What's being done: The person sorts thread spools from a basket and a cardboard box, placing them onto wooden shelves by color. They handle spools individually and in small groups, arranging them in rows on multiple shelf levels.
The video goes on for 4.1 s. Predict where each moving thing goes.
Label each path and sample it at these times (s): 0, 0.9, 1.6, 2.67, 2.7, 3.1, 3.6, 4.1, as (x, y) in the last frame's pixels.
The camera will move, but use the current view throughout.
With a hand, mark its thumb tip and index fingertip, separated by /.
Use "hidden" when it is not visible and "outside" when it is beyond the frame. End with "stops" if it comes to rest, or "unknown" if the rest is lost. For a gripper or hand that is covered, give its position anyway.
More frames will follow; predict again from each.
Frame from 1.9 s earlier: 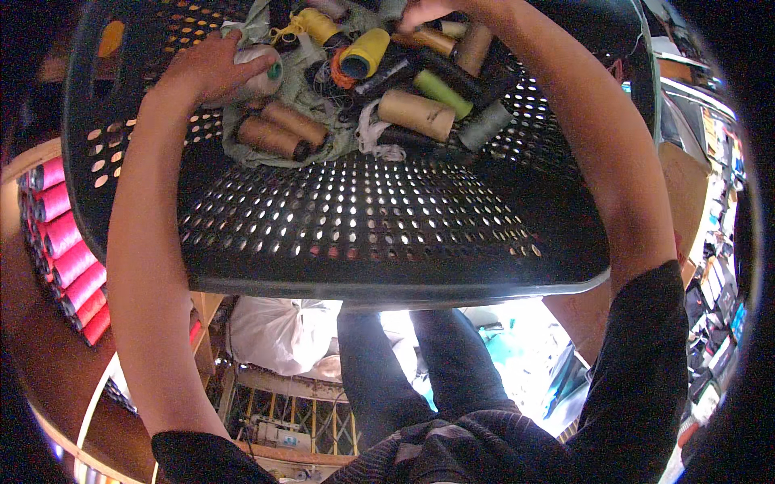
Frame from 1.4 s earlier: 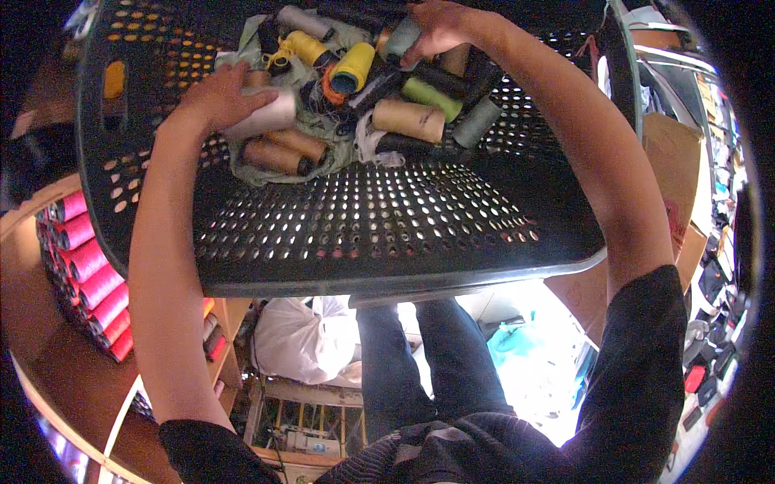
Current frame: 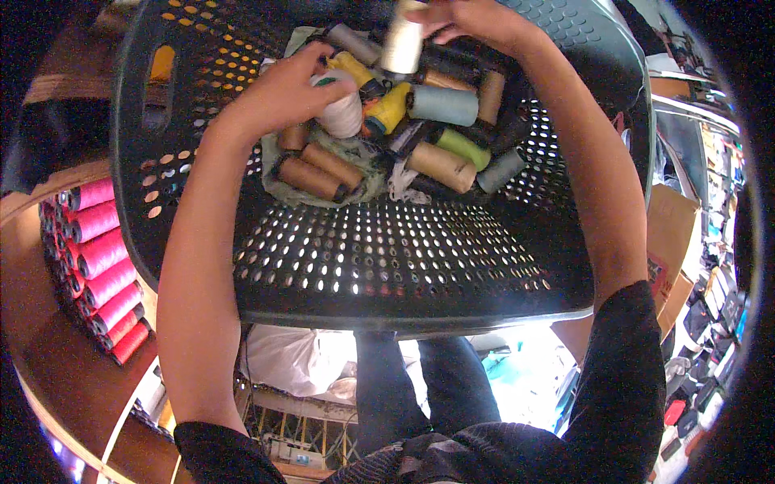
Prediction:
cream thread spool: (403, 39) (143, 185) (175, 387) (160, 390) stops
light gray thread spool: (354, 45) (357, 33) hidden (158, 370) (158, 369) (155, 371) (156, 379) (156, 379)
left hand: (347, 86)/(332, 55) (153, 149)/(157, 78) (188, 383)/(172, 381) (193, 367)/(180, 376) (194, 366)/(181, 377) (194, 366)/(180, 392) (217, 359)/(194, 374) (187, 212)/(122, 182)
right hand: (406, 9)/(411, 6) (352, 47)/(376, 15) (235, 302)/(200, 243) (177, 367)/(160, 356) (178, 366)/(160, 355) (174, 366)/(159, 356) (203, 365)/(191, 359) outside

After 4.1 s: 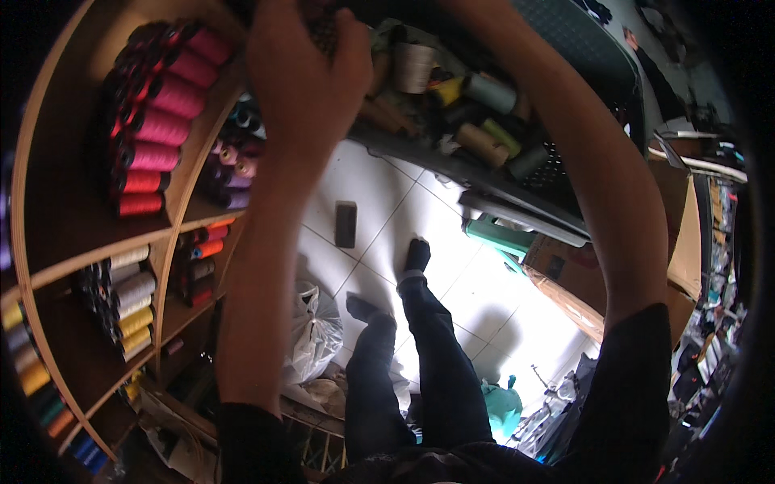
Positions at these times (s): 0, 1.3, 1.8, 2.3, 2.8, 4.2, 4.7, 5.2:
light blue thread spool: (490, 92) (469, 90) (486, 92) (480, 98) (483, 91) stops
black thread spool: hidden hidden hidden hidden hidden (237, 82) (144, 282) (144, 269)
left hand: (348, 12)/outside (411, 91)/(423, 79) (451, 91)/(457, 87) (428, 112)/(438, 111) (354, 27)/(367, 18) (172, 63)/(222, 44) (145, 276)/(130, 286) (153, 266)/(133, 284)
right hand: outside (473, 124)/(468, 69) (489, 113)/(477, 66) (480, 106)/(476, 92) (484, 77)/(485, 75) (451, 15)/(438, 19) (471, 58)/(467, 42) (307, 109)/(291, 87)

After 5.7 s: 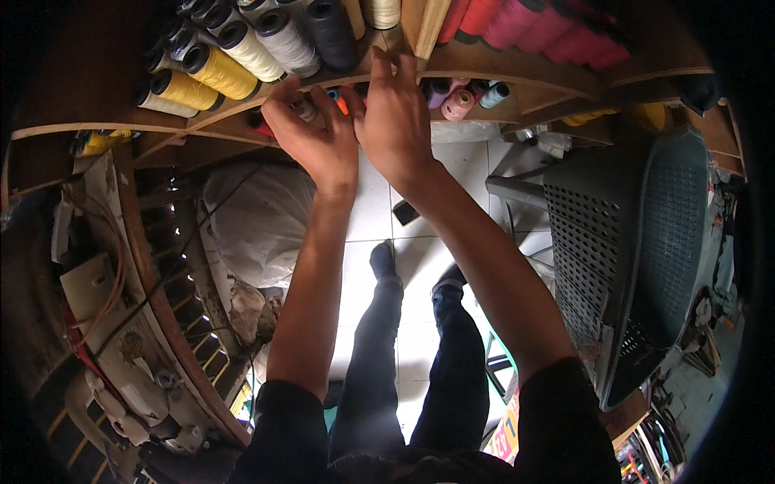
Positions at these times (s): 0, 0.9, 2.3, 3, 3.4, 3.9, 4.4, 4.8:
left hand: (324, 91)/(298, 78) (339, 126)/(318, 96) (556, 199)/(559, 195) (633, 241)/(631, 237) (633, 240)/(623, 241) (643, 237)/(621, 231) (634, 216)/(608, 211) (619, 182)/(616, 171)
right hand: (356, 88)/(377, 49) (648, 154)/(640, 128) (568, 230)/(586, 212) (601, 237)/(613, 231) (613, 224)/(620, 215) (568, 283)/(575, 250) (605, 274)/(609, 266) (649, 414)/(651, 407)

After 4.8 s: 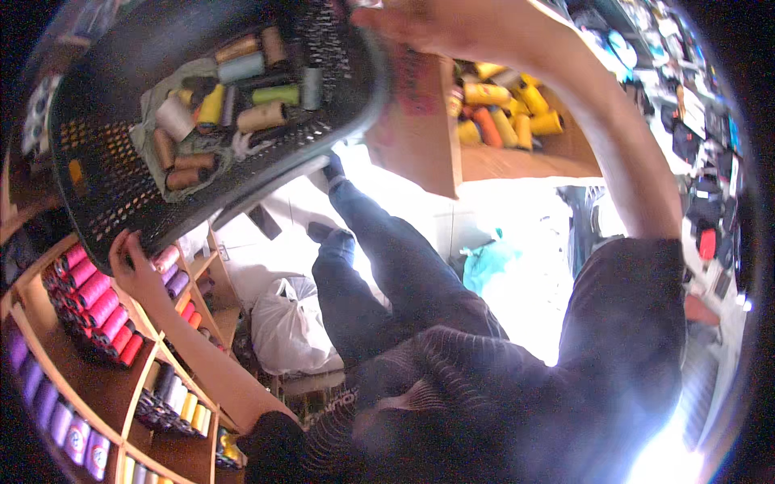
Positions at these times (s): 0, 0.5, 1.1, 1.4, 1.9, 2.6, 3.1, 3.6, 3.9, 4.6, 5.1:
orange thread spool: hidden (487, 133) (487, 133) (473, 121) (490, 120) (539, 106) (515, 89) (556, 112) (593, 179) (289, 429) (268, 399)
orange thread spool: hidden hidden hidden hidden hidden hidden (460, 112) (478, 93) (492, 79) (532, 36) (198, 345)
pale yellow thread spool: hidden (457, 136) (457, 136) (457, 136) (457, 136) (551, 116) (548, 128) (564, 113) hidden hidden hidden
left hand: (129, 238)/(126, 231) (475, 207)/(485, 182) (480, 193)/(489, 182) (484, 192)/(493, 176) (508, 182)/(495, 161) (495, 95)/(473, 104) (463, 82)/(437, 88) (496, 114)/(454, 110) (554, 164)/(506, 125) (288, 374)/(274, 349) (271, 363)/(267, 352)
right hand: (374, 7)/outside (536, 165)/(537, 169) (460, 141)/(449, 119) (455, 148)/(450, 112) (469, 144)/(450, 117) (496, 117)/(474, 85) (493, 123)/(484, 106) (462, 121)/(449, 113) (452, 116)/(443, 106) (527, 39)/(541, 13) (212, 349)/(193, 338)

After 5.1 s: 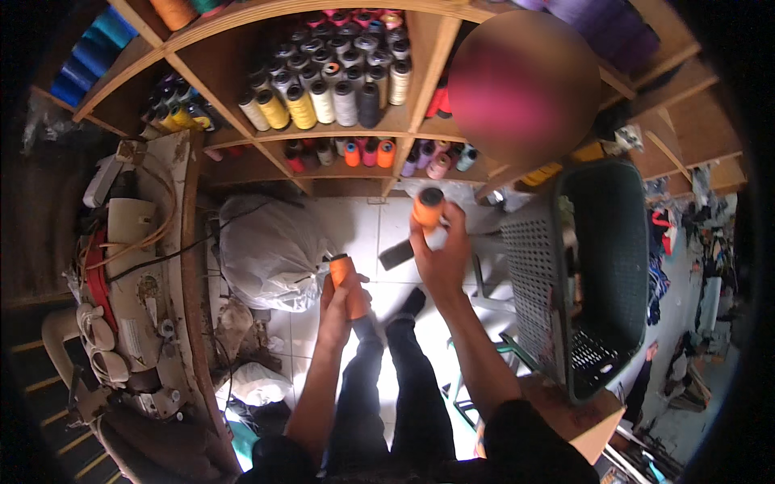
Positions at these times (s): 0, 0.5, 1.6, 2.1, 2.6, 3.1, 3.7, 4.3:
orange thread spool: (348, 286) (301, 318) (261, 174) (265, 153) (271, 133) (283, 131) stops
orange thread spool: (427, 209) (392, 114) (394, 98) stops
left hand: (348, 277)/(349, 269) (295, 312)/(296, 304) (272, 164)/(258, 158) (279, 145)/(266, 138) (301, 125)/(256, 123) (313, 127)/(267, 124) (313, 131)/(275, 124) (312, 134)/(270, 125)
right hand: (413, 222)/(435, 206) (381, 123)/(406, 114) (362, 124)/(386, 124) (360, 124)/(384, 125) (342, 131)/(411, 112) (320, 122)/(405, 106) (325, 121)/(401, 112) (323, 122)/(404, 114)

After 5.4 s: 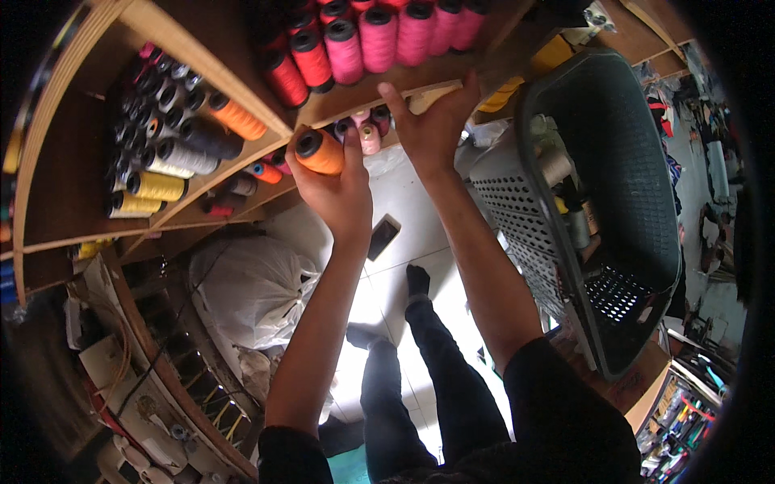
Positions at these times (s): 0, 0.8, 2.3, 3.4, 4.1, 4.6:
orange thread spool: (321, 152) (329, 79) (347, 70) (304, 89) (291, 104) (291, 104)
left hand: (351, 134)/(308, 130) (353, 74)/(286, 97) (368, 75)/(305, 104) (292, 174)/(274, 163) (340, 130)/(283, 140) (398, 119)/(349, 94)
right hand: (377, 93)/(464, 71) (353, 64)/(461, 42) (376, 59)/(470, 40) (289, 119)/(315, 87) (365, 79)/(436, 42) (362, 63)/(470, 37)

